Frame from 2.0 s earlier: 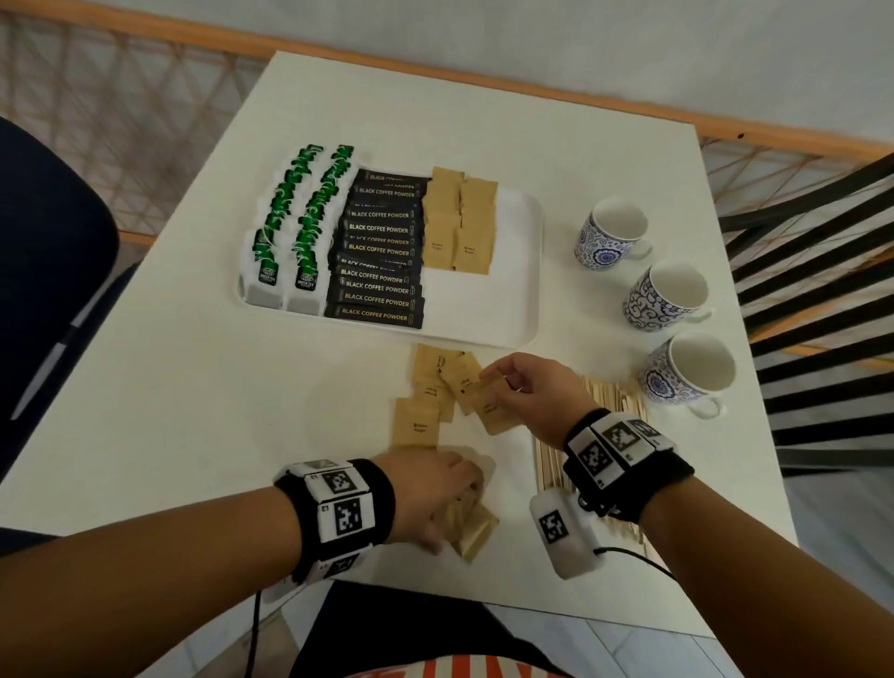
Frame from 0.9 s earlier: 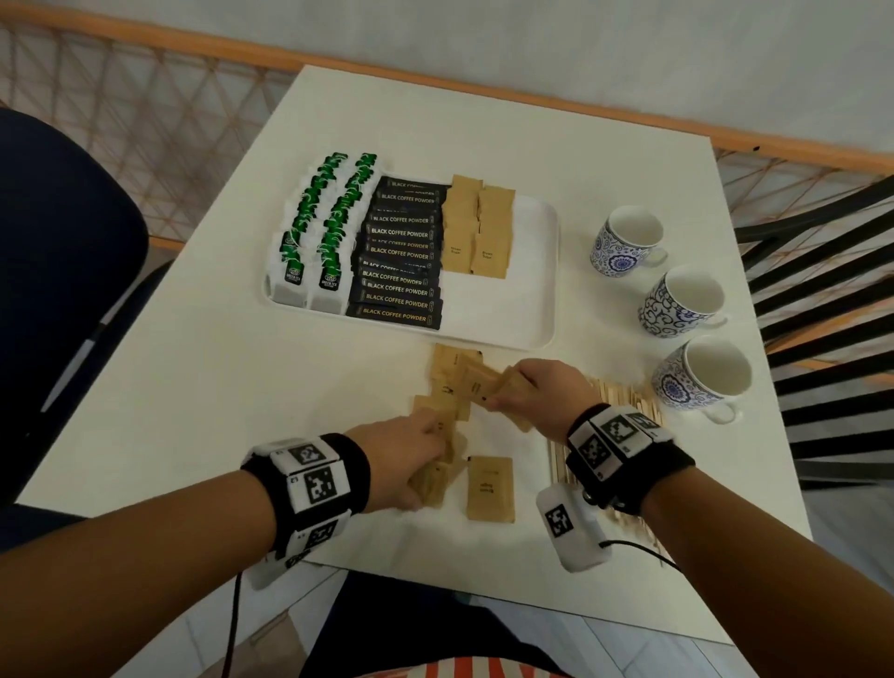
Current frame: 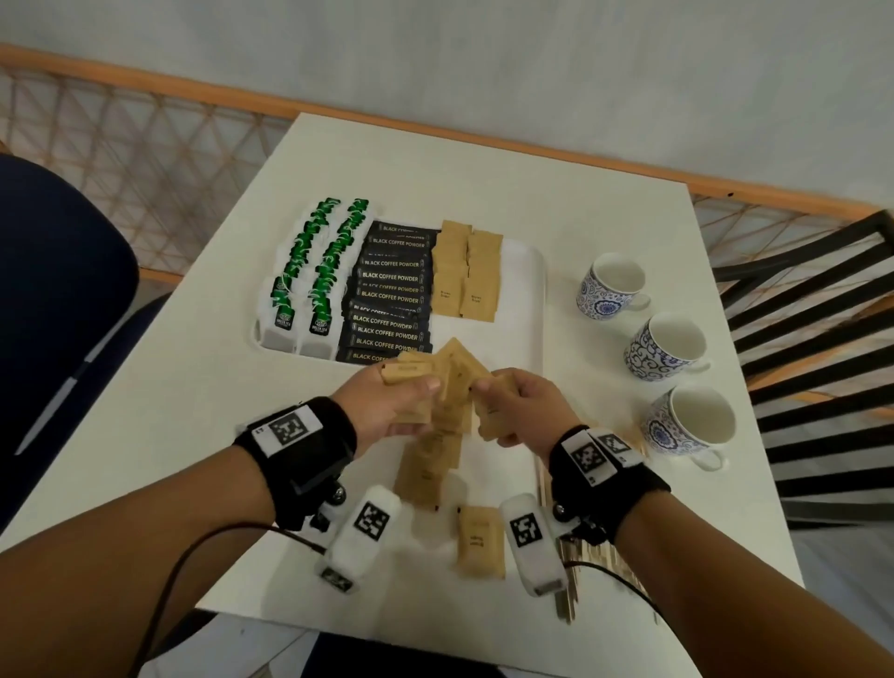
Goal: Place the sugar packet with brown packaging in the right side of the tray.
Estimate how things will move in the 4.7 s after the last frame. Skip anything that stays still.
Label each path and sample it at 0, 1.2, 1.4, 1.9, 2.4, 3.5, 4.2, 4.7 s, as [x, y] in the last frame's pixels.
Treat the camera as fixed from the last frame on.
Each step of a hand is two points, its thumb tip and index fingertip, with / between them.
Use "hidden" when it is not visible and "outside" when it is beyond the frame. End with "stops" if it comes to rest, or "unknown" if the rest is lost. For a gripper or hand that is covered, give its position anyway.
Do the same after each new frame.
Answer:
stack of brown sugar packets: [412, 383] [398, 284] [384, 274] [384, 280] [414, 282] [425, 291] stops
brown sugar packet: [493, 405] [460, 301] [462, 300] [446, 310] [447, 315] [447, 315] [447, 315] hidden
brown sugar packet: hidden hidden hidden hidden [442, 293] [477, 320] [481, 317] hidden
brown sugar packet: hidden hidden hidden hidden hidden hidden [436, 280] [459, 291]
left hand: [439, 383]/[441, 377] [412, 274]/[413, 273] [397, 264]/[395, 263] [394, 271]/[395, 269] [431, 272]/[435, 271] [450, 293]/[447, 291] [429, 295]/[421, 284] [444, 296]/[443, 291]
right hand: [475, 380]/[476, 394] [465, 303]/[456, 294] [466, 297]/[460, 292] [452, 306]/[453, 297] [451, 295]/[448, 290] [479, 314]/[478, 304] [488, 305]/[496, 293] [479, 294]/[460, 269]

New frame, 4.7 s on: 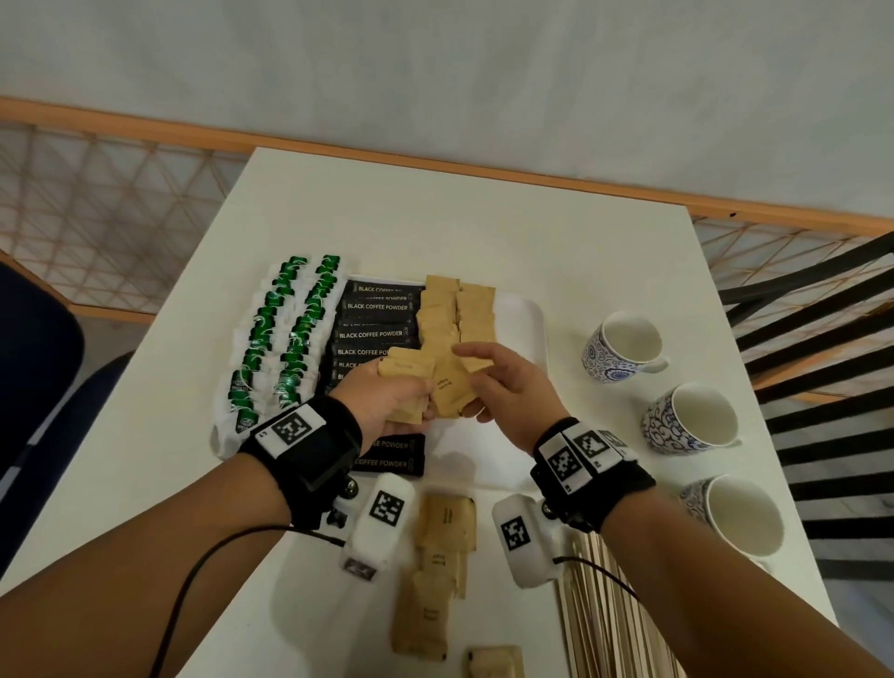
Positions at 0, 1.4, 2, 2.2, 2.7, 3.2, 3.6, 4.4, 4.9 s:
stack of brown sugar packets: [405, 380] [417, 376] [424, 380] [428, 371] [420, 378] [439, 386] [449, 435] hidden hidden
brown sugar packet: [453, 383] [441, 422] [441, 422] [441, 422] [441, 422] hidden hidden hidden hidden
brown sugar packet: hidden [438, 380] [462, 389] [468, 375] [476, 406] stops
left hand: [435, 386]/[433, 375] [429, 386]/[426, 364] [442, 395]/[444, 377] [427, 369]/[436, 366] [411, 370]/[418, 353] [425, 380]/[435, 367] [415, 408]/[409, 398] [438, 416]/[440, 402] [452, 621]/[471, 504]
right hand: [476, 381]/[452, 355] [457, 358]/[455, 353] [482, 407]/[461, 376] [481, 380]/[478, 374] [485, 402]/[496, 410] [457, 383]/[457, 383] [452, 423]/[466, 430] [470, 412]/[475, 410] outside/[464, 601]

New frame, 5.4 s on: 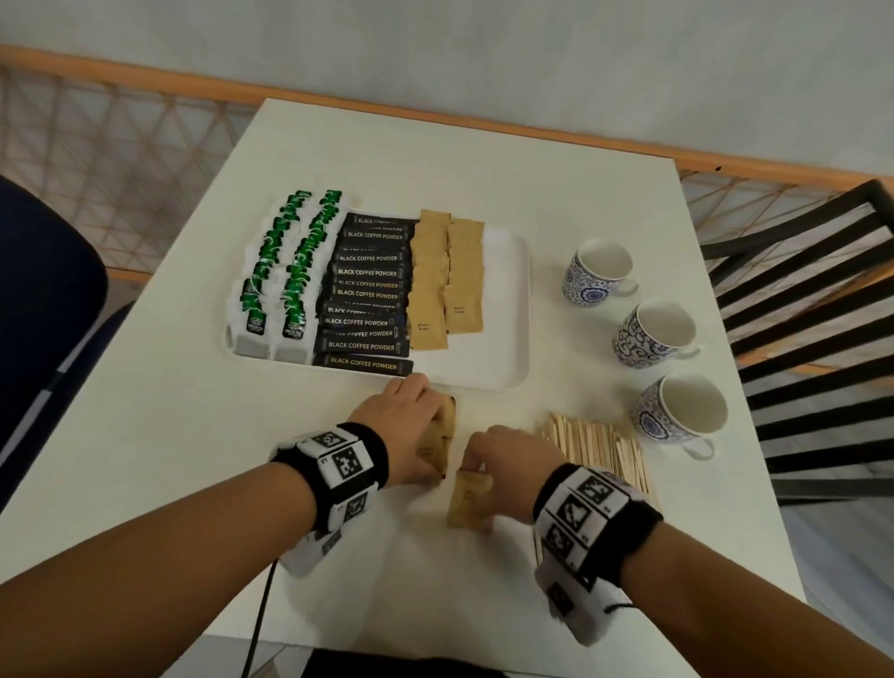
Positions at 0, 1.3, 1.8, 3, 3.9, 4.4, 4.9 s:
brown sugar packet: [471, 500] [460, 324] hidden hidden hidden hidden hidden
second stack of brown sugar packets: [437, 436] [414, 344] [408, 316] [402, 299] [409, 325] [378, 284] [378, 284]
brown sugar packet: hidden hidden hidden [445, 316] [442, 311] [432, 343] [423, 332]
left hand: [446, 480]/[446, 411] [435, 336]/[430, 322] [417, 328]/[417, 301] [414, 299]/[410, 274] [432, 292]/[426, 311] [366, 285]/[392, 262] [373, 289]/[379, 239]
right hand: [465, 505]/[464, 462] [454, 361]/[448, 350] [473, 319]/[473, 305] [450, 312]/[452, 309] [454, 320]/[439, 289] [440, 331]/[455, 345] [434, 319]/[453, 336]

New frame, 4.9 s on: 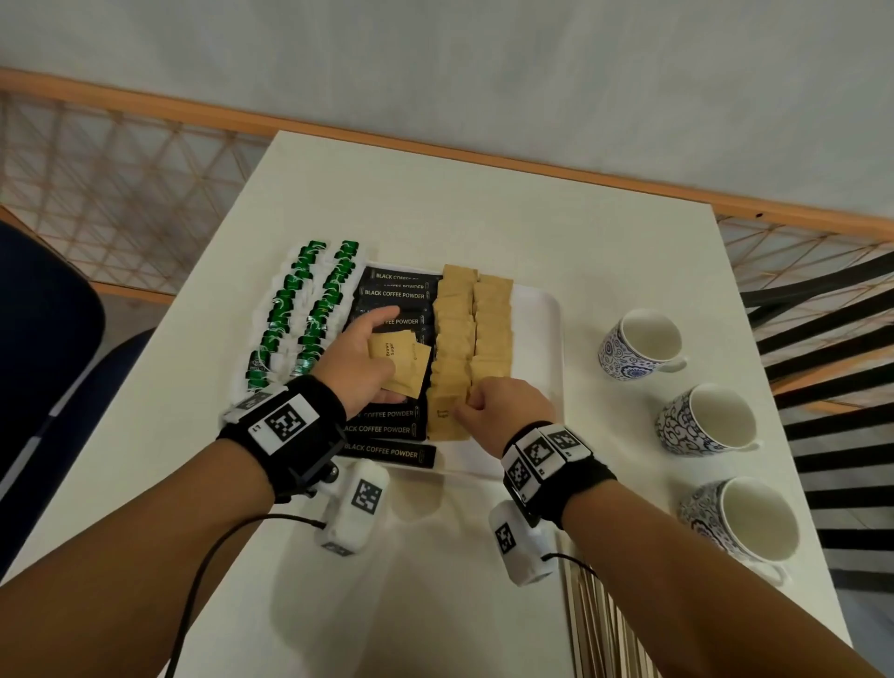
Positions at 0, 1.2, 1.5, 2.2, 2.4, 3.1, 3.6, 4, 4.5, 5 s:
second stack of brown sugar packets: [400, 363] [456, 394] [441, 409] [435, 386] [432, 376] [462, 403] [467, 417] [454, 440] stops
brown sugar packet: hidden [478, 398] [478, 424] [500, 421] [499, 429] [499, 439] stops
left hand: [393, 370]/[401, 311] [465, 390]/[474, 361] [472, 392]/[473, 371] [430, 373]/[433, 351] [425, 384]/[428, 353] [443, 389]/[445, 382] [450, 436]/[448, 400] [424, 408]/[430, 391] [431, 389]/[438, 365] [433, 385]/[439, 356]
right hand: [460, 400]/[482, 422] [489, 417]/[475, 412] [483, 425]/[481, 406] [500, 411]/[500, 406] [494, 419]/[499, 415] [481, 401]/[477, 387] [488, 427]/[463, 420] [463, 441]/[456, 437] [514, 393]/[509, 369] [511, 390]/[499, 366]

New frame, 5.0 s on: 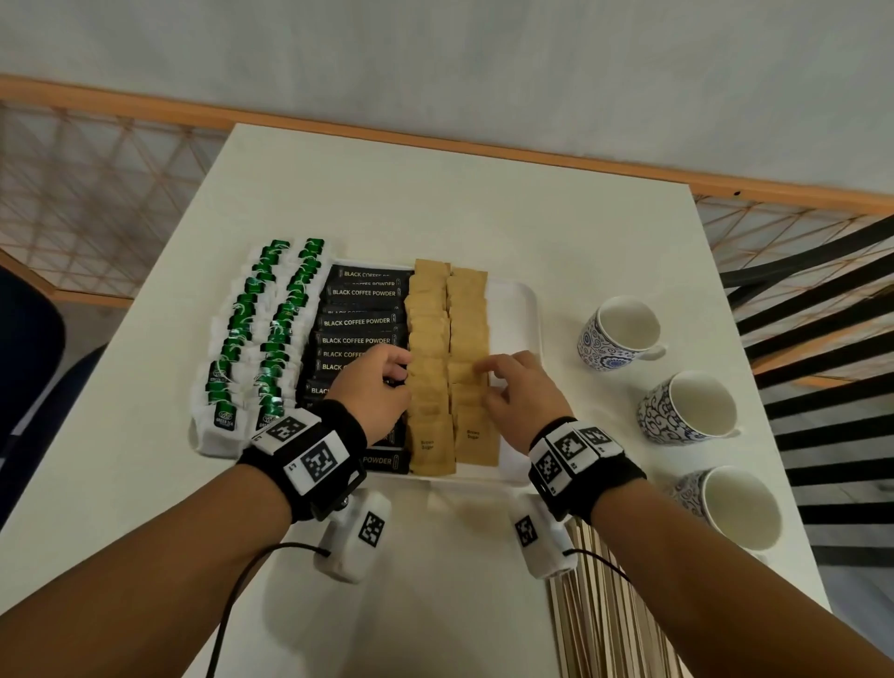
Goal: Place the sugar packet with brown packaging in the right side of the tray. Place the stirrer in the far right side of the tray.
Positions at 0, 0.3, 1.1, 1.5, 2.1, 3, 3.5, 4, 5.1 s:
left hand: [406, 387]/[411, 356] [411, 382]/[415, 354] [414, 316]/[402, 278] [416, 304]/[413, 275] [424, 331]/[442, 316] [411, 303]/[438, 283] [419, 279]/[431, 245] [405, 423]/[410, 385] [543, 622]/[556, 586]
right hand: [489, 387]/[475, 363] [487, 383]/[472, 360] [487, 340]/[490, 301] [492, 322]/[489, 288] [485, 387]/[471, 376] [486, 320]/[463, 290] [500, 300]/[484, 274] [498, 445]/[504, 395] [643, 658]/[684, 584]

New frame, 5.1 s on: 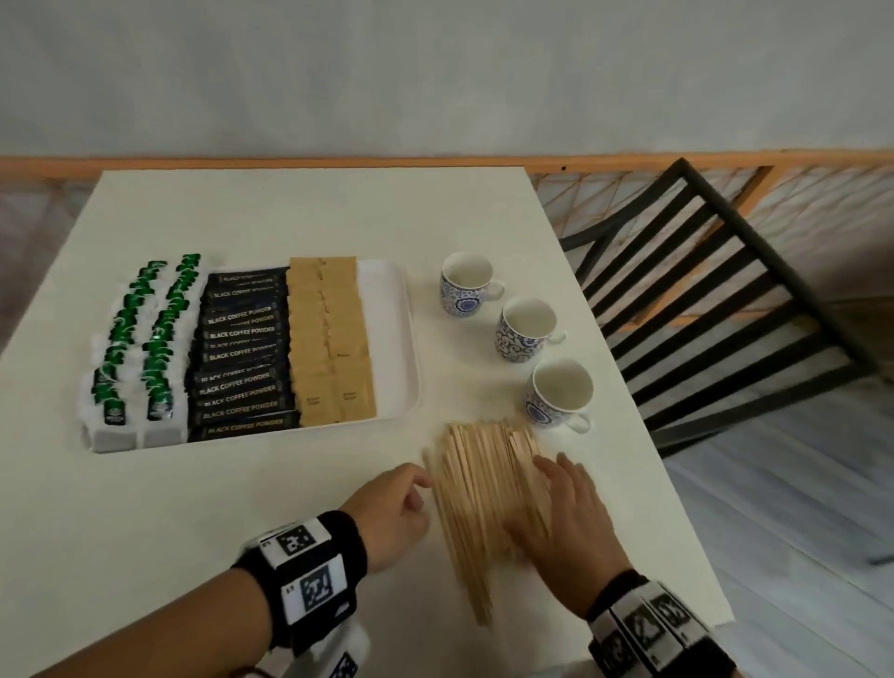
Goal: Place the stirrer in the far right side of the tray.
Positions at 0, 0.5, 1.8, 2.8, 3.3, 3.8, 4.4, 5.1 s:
bunch of wooden stirrers: [487, 492] [480, 482] [358, 519] [370, 513] [348, 516] [348, 520] [350, 512] [318, 452]
left hand: [426, 509]/[437, 482] [448, 517]/[464, 503] [312, 586]/[308, 446] [340, 563]/[349, 458] [309, 529]/[319, 473] [316, 509]/[318, 482] [325, 517]/[320, 482] [276, 489]/[287, 458]
right hand: [501, 508]/[533, 451] [462, 545]/[519, 448] [437, 526]/[442, 451] [363, 576]/[387, 439] [339, 522]/[331, 471] [334, 516]/[335, 481] [336, 519]/[340, 485] [312, 450]/[301, 444]

